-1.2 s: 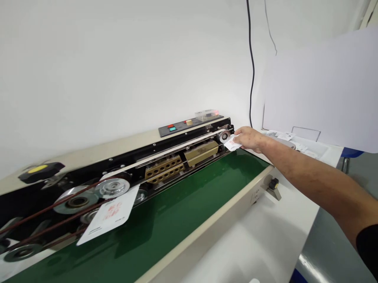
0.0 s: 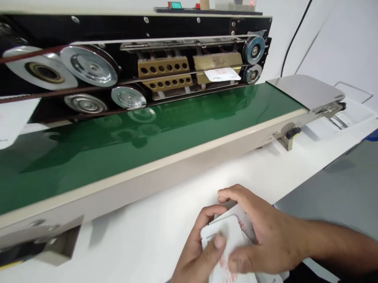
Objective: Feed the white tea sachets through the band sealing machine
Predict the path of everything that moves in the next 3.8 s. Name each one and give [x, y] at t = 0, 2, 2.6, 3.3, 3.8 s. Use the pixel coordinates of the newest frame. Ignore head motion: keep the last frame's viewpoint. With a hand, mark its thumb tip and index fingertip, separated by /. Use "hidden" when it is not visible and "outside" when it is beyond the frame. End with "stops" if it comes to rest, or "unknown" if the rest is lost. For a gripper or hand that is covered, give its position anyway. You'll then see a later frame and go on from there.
white tea sachet: [226, 253] [267, 71] [263, 55] stops
right hand: [226, 263]/[218, 202] [269, 74]/[270, 64] [273, 113]/[274, 90] [231, 208]/[228, 177] [226, 234]/[221, 190]

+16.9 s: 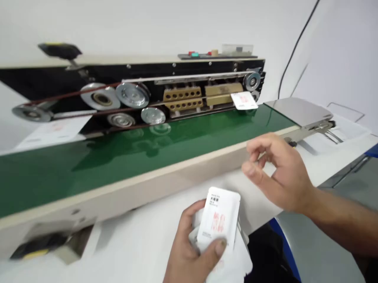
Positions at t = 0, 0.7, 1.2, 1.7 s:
stack of white tea sachets: [224, 252] [223, 261] [224, 258] [222, 255]
white tea sachet: [219, 219] [229, 211] [237, 201] [242, 229]
left hand: [229, 230]/[205, 203] [229, 242]/[210, 206] [229, 237]/[207, 206] [229, 234]/[209, 204]
right hand: [245, 162]/[249, 147] [232, 213]/[223, 177] [237, 207]/[232, 174] [245, 227]/[232, 220]

